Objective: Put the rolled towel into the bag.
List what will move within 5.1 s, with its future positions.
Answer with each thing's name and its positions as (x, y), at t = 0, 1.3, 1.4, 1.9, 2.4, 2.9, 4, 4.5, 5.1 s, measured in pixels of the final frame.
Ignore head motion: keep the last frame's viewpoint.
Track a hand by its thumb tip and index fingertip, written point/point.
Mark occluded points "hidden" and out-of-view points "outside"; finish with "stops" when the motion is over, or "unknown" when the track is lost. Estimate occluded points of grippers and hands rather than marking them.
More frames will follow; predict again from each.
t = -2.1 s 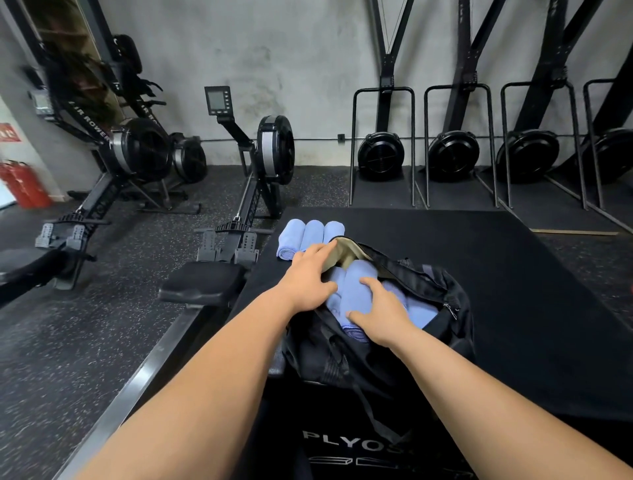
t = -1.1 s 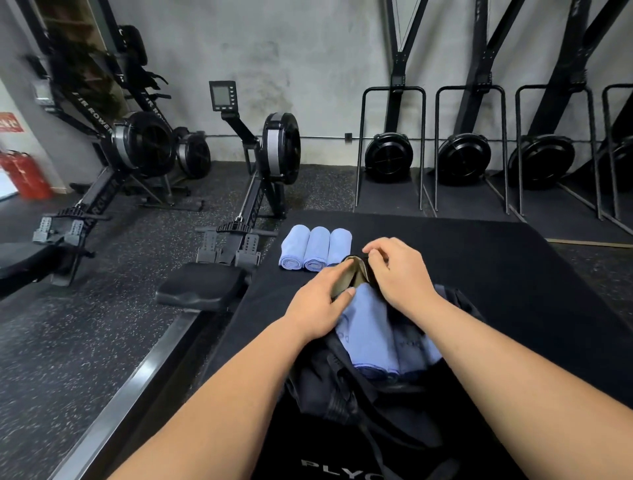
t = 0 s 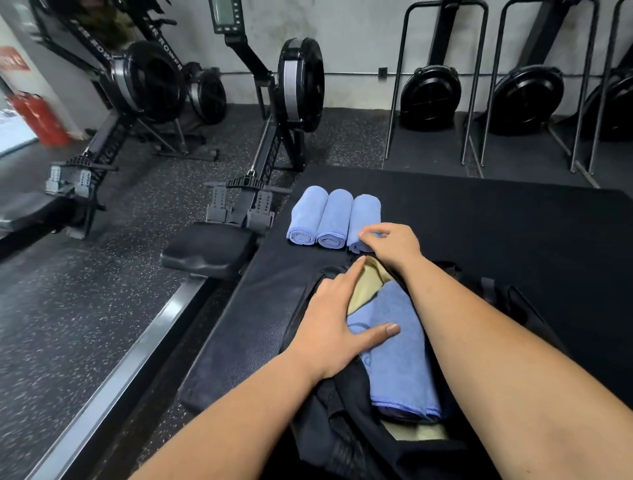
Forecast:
black duffel bag: (415, 396) outside outside outside (457, 451) (461, 431) (420, 405) (415, 402) (393, 363)
rolled blue towel: (364, 220) (429, 247) (434, 265) (492, 338) (556, 374) (485, 362) (444, 345) (458, 359) (458, 359)
left hand: (394, 325)/(363, 259) (402, 249)/(393, 219) (403, 261)/(395, 225) (467, 335)/(466, 295) (390, 312)/(425, 288) (431, 283)/(460, 244) (408, 344)/(416, 288) (379, 281)/(399, 250) (322, 242)/(313, 216)
right hand: (360, 236)/(360, 235) (445, 301)/(484, 268) (442, 321)/(484, 286) (490, 337)/(515, 314) (564, 368)/(576, 371) (494, 354)/(487, 323) (430, 356)/(442, 310) (478, 292)/(451, 288) (357, 221)/(350, 218)

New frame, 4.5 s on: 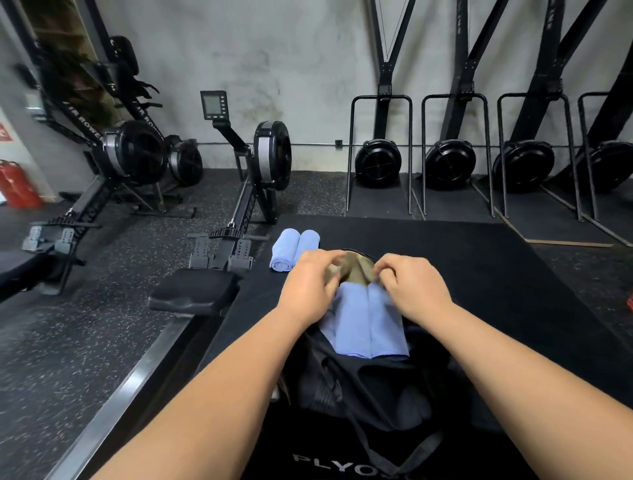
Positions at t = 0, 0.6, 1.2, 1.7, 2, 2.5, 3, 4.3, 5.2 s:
rolled blue towel: (308, 244) (308, 244) (303, 247) (308, 247) (315, 226) (337, 221) (410, 269) (451, 329) (408, 304)
rolled blue towel: (285, 249) (285, 249) (285, 249) (284, 247) (286, 236) (285, 249) stops
left hand: (335, 273)/(345, 253) (298, 260)/(290, 244) (287, 275)/(283, 261) (290, 266)/(282, 250) (296, 240)/(293, 230) (338, 233)/(325, 223) (399, 286)/(393, 265) (396, 278)/(407, 253) (402, 319)/(403, 275)
right hand: (390, 272)/(377, 273) (321, 245)/(316, 245) (306, 261)/(298, 254) (299, 259)/(315, 249) (305, 245)/(321, 230) (337, 248)/(344, 242) (409, 259)/(418, 261) (455, 322)/(457, 321) (412, 314)/(414, 293)

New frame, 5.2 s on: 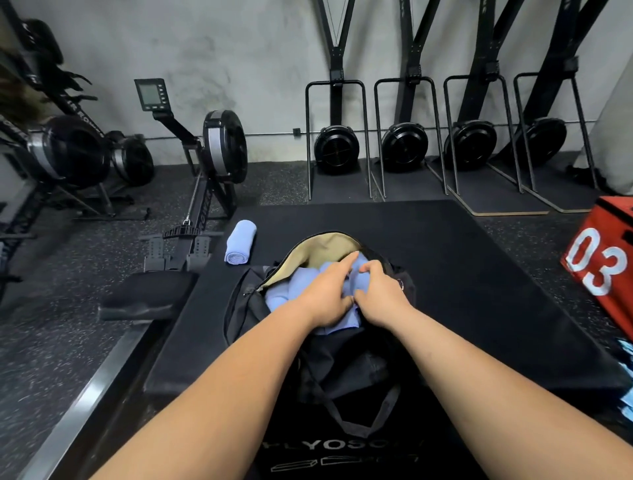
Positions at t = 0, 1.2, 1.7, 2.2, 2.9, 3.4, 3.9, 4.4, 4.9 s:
rolled blue towel: (358, 282) (370, 297) (335, 302) hidden hidden hidden hidden hidden hidden
rolled blue towel: (240, 241) (240, 241) (240, 241) (240, 241) (234, 239) (234, 244) (225, 214) (280, 204) (329, 243)
left hand: (353, 298)/(352, 255) (363, 294)/(363, 275) (296, 264)/(293, 250) (239, 248)/(230, 232) (233, 249)/(219, 237) (228, 251)/(238, 259) (229, 229)/(225, 225) (278, 231)/(283, 221) (312, 257)/(319, 259)
right hand: (362, 292)/(364, 272) (393, 289)/(378, 281) (327, 258)/(313, 256) (245, 240)/(249, 234) (234, 251)/(240, 233) (244, 244)/(235, 250) (240, 221)/(236, 227) (293, 204)/(285, 217) (338, 237)/(327, 250)

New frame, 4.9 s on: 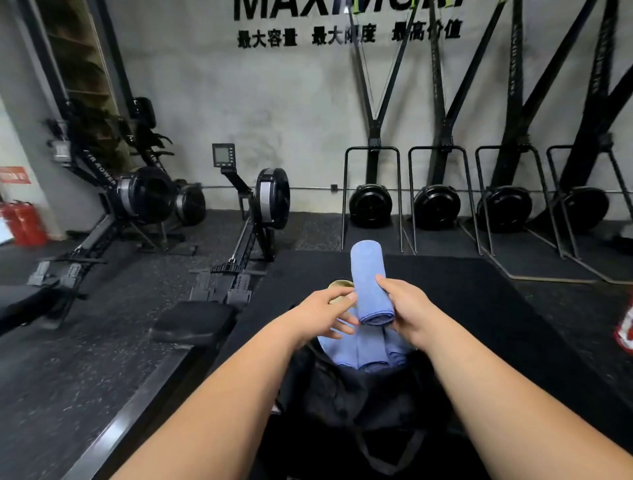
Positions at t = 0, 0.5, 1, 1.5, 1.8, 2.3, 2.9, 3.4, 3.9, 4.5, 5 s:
black duffel bag: (364, 386) (362, 386) (360, 370) (360, 367) (362, 365) (360, 366) (361, 374) (359, 373) (361, 361) (357, 353) (358, 356)
rolled blue towel: (371, 282) (372, 317) (341, 320) (318, 317) (317, 313) (321, 317) (333, 309) stops
left hand: (355, 294)/(359, 297) (323, 330)/(322, 315) (305, 330)/(309, 296) (297, 332)/(305, 292) (304, 326)/(309, 284) (301, 324)/(309, 284) (341, 337)/(344, 308) (334, 338)/(329, 308) (319, 310)/(323, 298) (289, 289)/(317, 261) (312, 294)/(341, 274)
right hand: (377, 280)/(367, 290) (373, 309)/(380, 328) (338, 307)/(351, 319) (325, 319)/(337, 321) (316, 322)/(317, 309) (318, 335)/(324, 310) (368, 352)/(374, 323) (406, 345)/(414, 342) (399, 328)/(407, 332) (328, 332)/(323, 313) (318, 326)/(317, 306)

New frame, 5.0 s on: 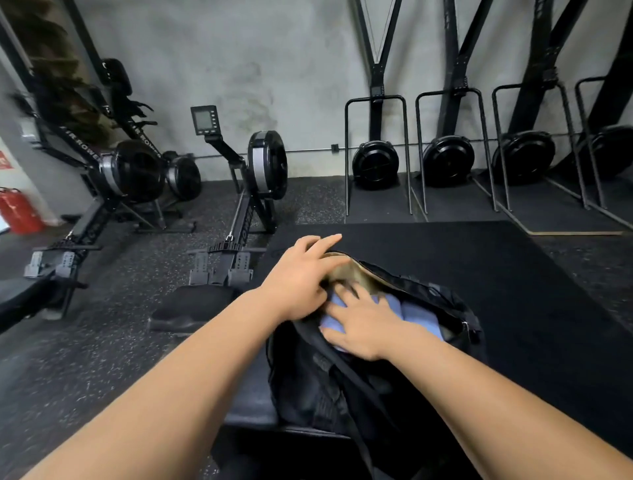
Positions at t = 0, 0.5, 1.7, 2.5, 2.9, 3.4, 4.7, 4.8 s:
black duffel bag: (374, 361) (382, 371) (376, 390) (375, 370) (378, 346) (383, 343) (377, 349) (378, 349)
left hand: (312, 290)/(347, 262) (360, 278)/(386, 253) (323, 396)/(323, 388) (291, 333)/(284, 321) (287, 299)/(277, 295) (286, 293)/(290, 275) (494, 294)/(489, 272) (494, 296)/(494, 279)
right hand: (322, 328)/(320, 301) (359, 346)/(366, 311) (334, 388)/(309, 364) (464, 331)/(461, 324) (471, 306)/(478, 305) (484, 304)/(486, 299) (505, 303)/(498, 285) (506, 302)/(498, 285)

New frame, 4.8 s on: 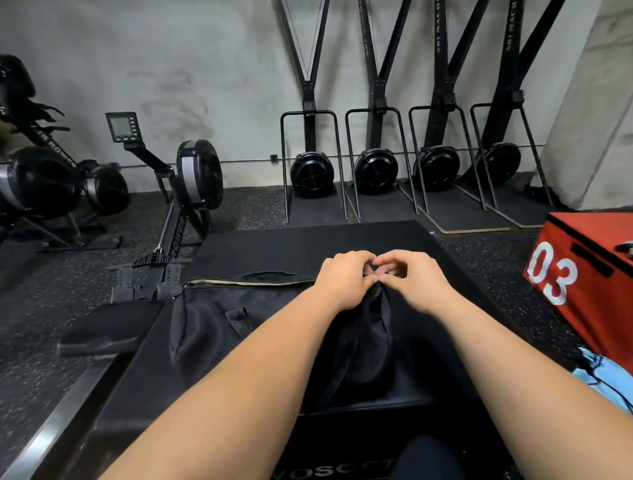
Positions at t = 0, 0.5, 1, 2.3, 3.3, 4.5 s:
black duffel bag: (284, 334) (282, 334) (283, 334) (301, 338) (287, 340) (304, 303)
left hand: (374, 277)/(376, 263) (373, 274)/(376, 255) (367, 265)/(372, 254) (291, 270)/(299, 266) (204, 275)/(215, 269) (232, 241)/(238, 240)
right hand: (382, 281)/(375, 267) (384, 282)/(378, 268) (384, 277)/(379, 257) (362, 281)/(362, 279) (278, 283)/(282, 281) (353, 248)/(354, 246)

